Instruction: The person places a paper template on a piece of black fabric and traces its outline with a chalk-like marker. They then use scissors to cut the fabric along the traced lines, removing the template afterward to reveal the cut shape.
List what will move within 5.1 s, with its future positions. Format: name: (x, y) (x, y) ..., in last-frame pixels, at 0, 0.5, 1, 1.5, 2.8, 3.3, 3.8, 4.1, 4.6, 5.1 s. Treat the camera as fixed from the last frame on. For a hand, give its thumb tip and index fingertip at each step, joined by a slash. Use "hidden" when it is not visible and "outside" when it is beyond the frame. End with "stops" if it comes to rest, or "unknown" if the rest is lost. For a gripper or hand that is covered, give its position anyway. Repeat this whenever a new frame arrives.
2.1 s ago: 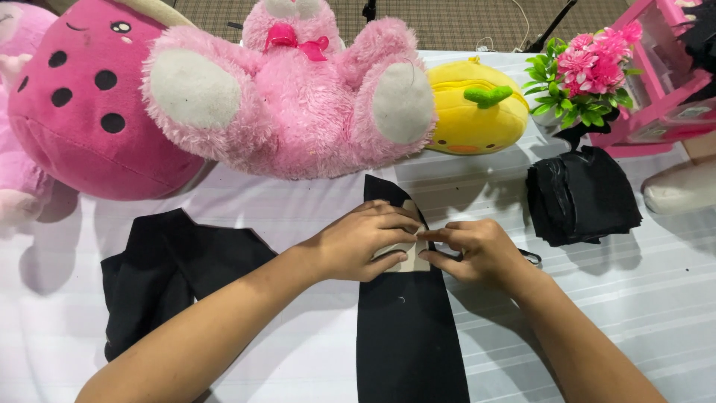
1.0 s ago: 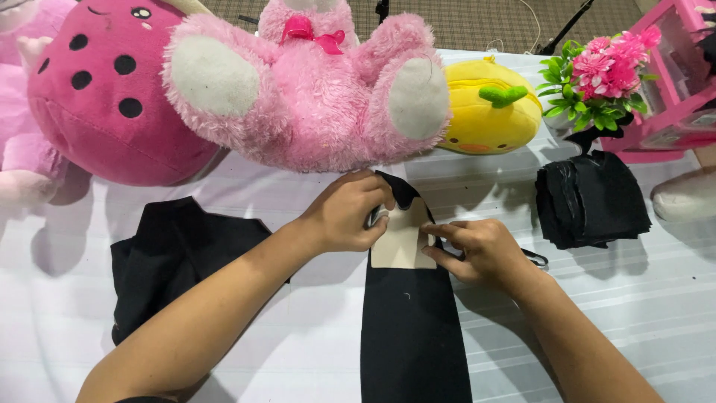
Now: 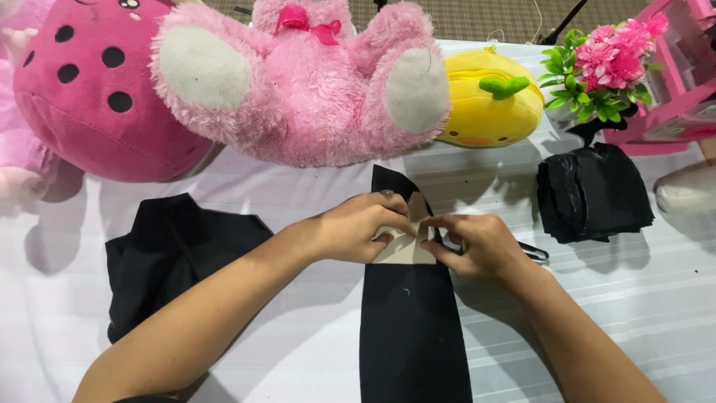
round yellow-green tailor's chalk: hidden (510, 219) (465, 232) (454, 224) (444, 258) (436, 254) (399, 263) (392, 264) (383, 266) (373, 267)
left hand: (390, 236)/(415, 234) (390, 244)/(422, 242) (394, 253)/(425, 242) (402, 251)/(426, 239) (404, 253)/(423, 244) (386, 250)/(420, 246) (378, 253)/(419, 251) (380, 253)/(419, 251) (379, 254)/(419, 254) (376, 252)/(413, 254)
right hand: (423, 243)/(424, 226) (497, 175)/(487, 183) (458, 238)/(462, 218) (461, 229)/(450, 209) (446, 264)/(451, 250) (446, 260)/(441, 254) (405, 265)/(406, 270) (400, 265)/(403, 273) (390, 266)/(395, 274) (381, 266)/(385, 272)

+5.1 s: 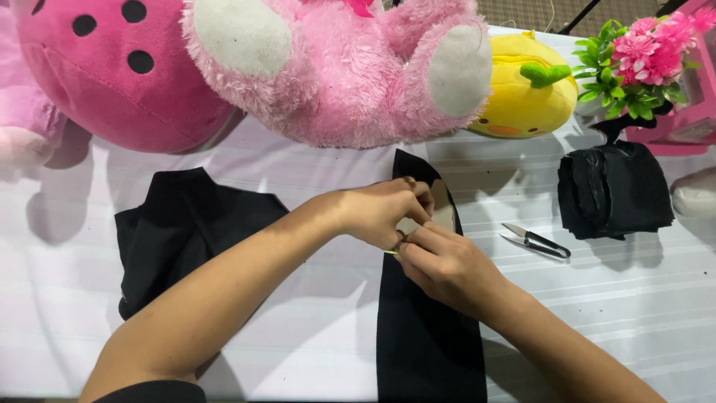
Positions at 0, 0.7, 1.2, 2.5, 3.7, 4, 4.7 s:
beige paper template: (414, 224) (414, 224) (414, 224) (418, 222) (323, 197) (333, 206) (333, 206)
long black fabric strip: (423, 302) (423, 302) (423, 302) (423, 302) (423, 302) (423, 302) (428, 281)
round yellow-green tailor's chalk: (393, 253) (391, 252) (459, 255) (535, 216) stops
black-handled thread snips: (536, 241) (536, 241) (536, 241) (533, 239) (472, 227) stops
left hand: (397, 238)/(434, 241) (399, 237)/(442, 238) (400, 236)/(436, 241) (399, 239)/(406, 187) (360, 233)/(385, 213) (376, 296)/(407, 286) (418, 193)/(421, 183)
right hand: (402, 253)/(406, 259) (400, 251)/(406, 259) (470, 255)/(469, 260) (539, 247)/(541, 245) (452, 227)/(454, 212) (453, 223)/(458, 211) (462, 227)/(463, 211)

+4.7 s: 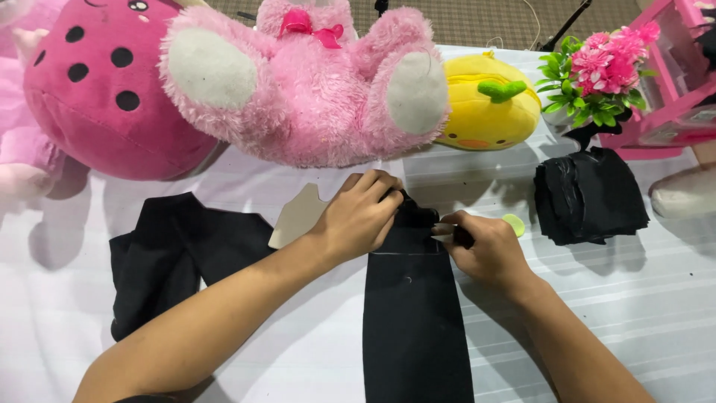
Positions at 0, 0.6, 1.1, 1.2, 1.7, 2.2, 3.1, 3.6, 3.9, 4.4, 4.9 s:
long black fabric strip: (412, 293) (411, 291) (427, 278) (438, 262) (440, 266) (427, 236) (433, 215) (423, 214) (427, 218) (431, 210) (433, 222)
black-handled thread snips: (452, 233) (466, 226) (473, 239) (481, 228) (480, 236) (471, 235) (501, 209) (457, 230) (466, 224) (479, 239) (479, 233)
left hand: (396, 207)/(399, 197) (411, 231)/(429, 209) (382, 198)/(399, 193) (385, 217)/(406, 185) (418, 231)/(416, 222) (402, 209)/(412, 208) (407, 235)/(424, 244) (402, 218)/(417, 219) (404, 246)/(425, 252) (410, 217)/(426, 213) (411, 218)/(429, 213)
right hand: (444, 238)/(443, 223) (451, 234)/(440, 239) (456, 245)/(464, 254) (470, 227)/(466, 231) (475, 241)/(469, 233) (443, 250)/(451, 223) (491, 194)/(492, 191) (449, 232)/(448, 215) (454, 227)/(458, 216) (450, 237)/(456, 235) (461, 223)/(456, 216)

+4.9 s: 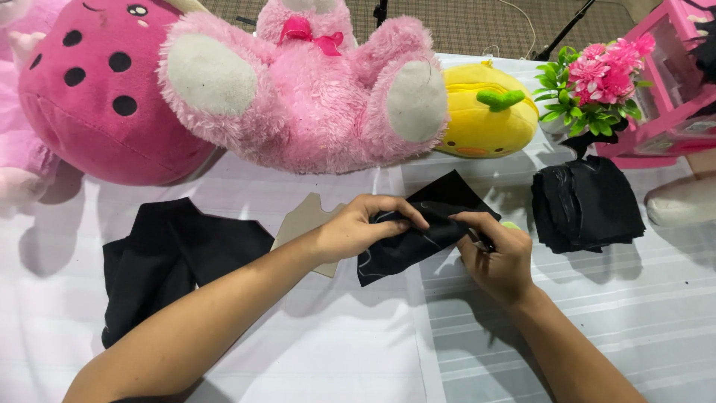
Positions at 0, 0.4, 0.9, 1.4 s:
long black fabric strip: (431, 227) (431, 223) (428, 215) (424, 210)
black-handled thread snips: (477, 238) (467, 242) (461, 239) (451, 240)
left hand: (409, 223)/(426, 218) (414, 245)/(424, 241) (410, 225)/(424, 219) (407, 212)/(420, 202)
right hand: (458, 229)/(454, 222) (448, 231)/(443, 228) (446, 233)/(453, 220) (457, 236)/(431, 234)

